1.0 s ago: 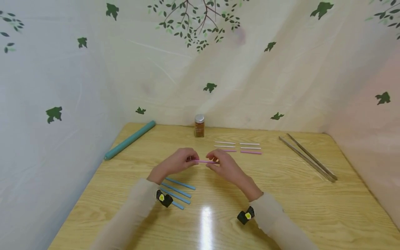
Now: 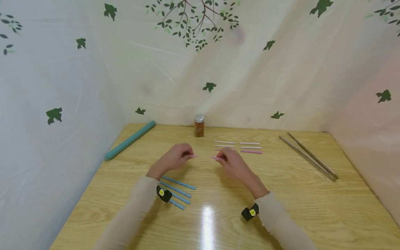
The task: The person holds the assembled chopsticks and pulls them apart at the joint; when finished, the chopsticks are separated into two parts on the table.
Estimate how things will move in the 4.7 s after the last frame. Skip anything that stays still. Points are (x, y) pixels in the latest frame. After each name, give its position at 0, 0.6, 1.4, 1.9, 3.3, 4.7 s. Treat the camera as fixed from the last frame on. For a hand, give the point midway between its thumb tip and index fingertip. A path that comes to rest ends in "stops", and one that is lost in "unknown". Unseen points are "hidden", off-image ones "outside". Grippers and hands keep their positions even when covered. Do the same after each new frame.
pink chopstick half: (190, 156) (182, 152) (208, 154) (220, 156) (228, 155) (224, 155)
pink chopstick half: (219, 158) (247, 156) (255, 155) (251, 156) stops
left hand: (193, 157) (186, 154) (208, 154) (222, 157) (227, 154) (176, 160)
right hand: (219, 159) (246, 156) (256, 156) (251, 155) (250, 155) (206, 173)

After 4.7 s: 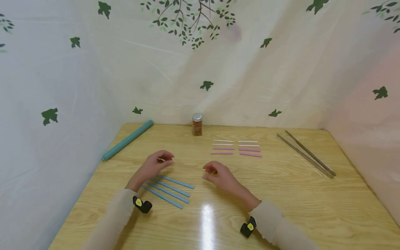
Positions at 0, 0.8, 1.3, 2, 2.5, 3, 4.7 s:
blue chopstick half: (166, 178) (166, 178) (165, 178) (174, 167) (190, 165) (191, 164) (159, 152)
blue chopstick half: (184, 184) (184, 184) (184, 185) (194, 169) (208, 166) (207, 166) (242, 160)
left hand: (174, 159) (160, 172) (160, 174) (173, 166) (190, 165) (195, 164) (163, 153)
right hand: (204, 172) (192, 183) (192, 188) (202, 170) (202, 166) (201, 167) (240, 161)

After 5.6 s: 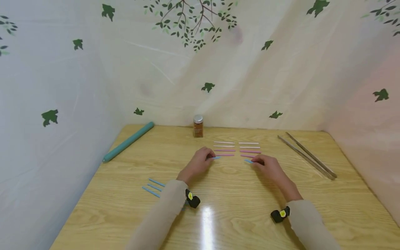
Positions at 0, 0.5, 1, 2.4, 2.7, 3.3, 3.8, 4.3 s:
blue chopstick half: (213, 158) (222, 160) stops
left hand: (214, 158) (224, 160) (226, 159) (193, 157) (177, 162) (159, 175) (156, 181) (157, 182)
right hand: (253, 162) (252, 162) (252, 162) (223, 166) (207, 174) (187, 190) (184, 195) (185, 195)

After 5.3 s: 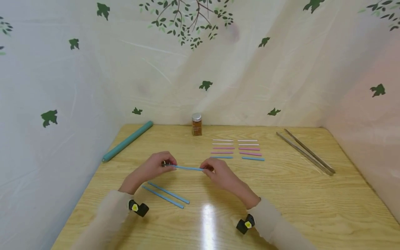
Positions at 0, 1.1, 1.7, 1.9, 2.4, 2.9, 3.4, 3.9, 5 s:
blue chopstick half: (178, 167) (196, 163) (197, 163) (197, 163) (200, 164) (157, 151) (185, 156) (217, 160) (226, 162)
blue chopstick half: (197, 169) (211, 164) (211, 164) (211, 164) (214, 164) (260, 154) (262, 157) (251, 161) (250, 163)
left hand: (177, 168) (199, 165) (200, 165) (200, 164) (201, 164) (161, 152) (187, 156) (216, 160) (225, 160)
right hand: (202, 170) (207, 166) (209, 166) (209, 166) (212, 166) (260, 155) (263, 158) (255, 162) (253, 163)

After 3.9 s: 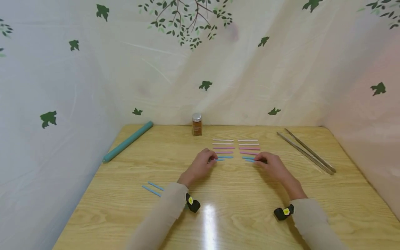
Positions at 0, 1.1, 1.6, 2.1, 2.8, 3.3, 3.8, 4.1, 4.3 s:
blue chopstick half: (217, 160) (226, 162) (225, 162) stops
blue chopstick half: (180, 198) (180, 198) (180, 198) (180, 198) (180, 198) (180, 198) (179, 197) (180, 194) (184, 184)
left hand: (216, 160) (225, 160) (222, 158) (197, 161) (160, 175) (155, 183) (156, 185) (156, 183) (160, 176)
right hand: (255, 161) (253, 163) (253, 161) (237, 162) (195, 183) (183, 199) (184, 201) (187, 196) (192, 185)

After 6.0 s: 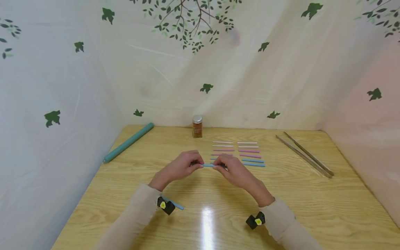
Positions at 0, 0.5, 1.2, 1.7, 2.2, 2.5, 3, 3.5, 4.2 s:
blue chopstick half: (201, 165) (205, 166) (179, 158) (211, 164) (220, 169) (222, 169) (224, 168) (225, 168) (221, 168)
blue chopstick half: (216, 166) (220, 167) (264, 161) (263, 168) (256, 171) (253, 170) (251, 170) (251, 169) (259, 171)
left hand: (204, 166) (207, 166) (180, 159) (211, 165) (220, 168) (222, 168) (224, 167) (225, 165) (182, 165)
right hand: (214, 168) (219, 168) (266, 161) (261, 168) (258, 171) (254, 170) (252, 170) (253, 169) (226, 167)

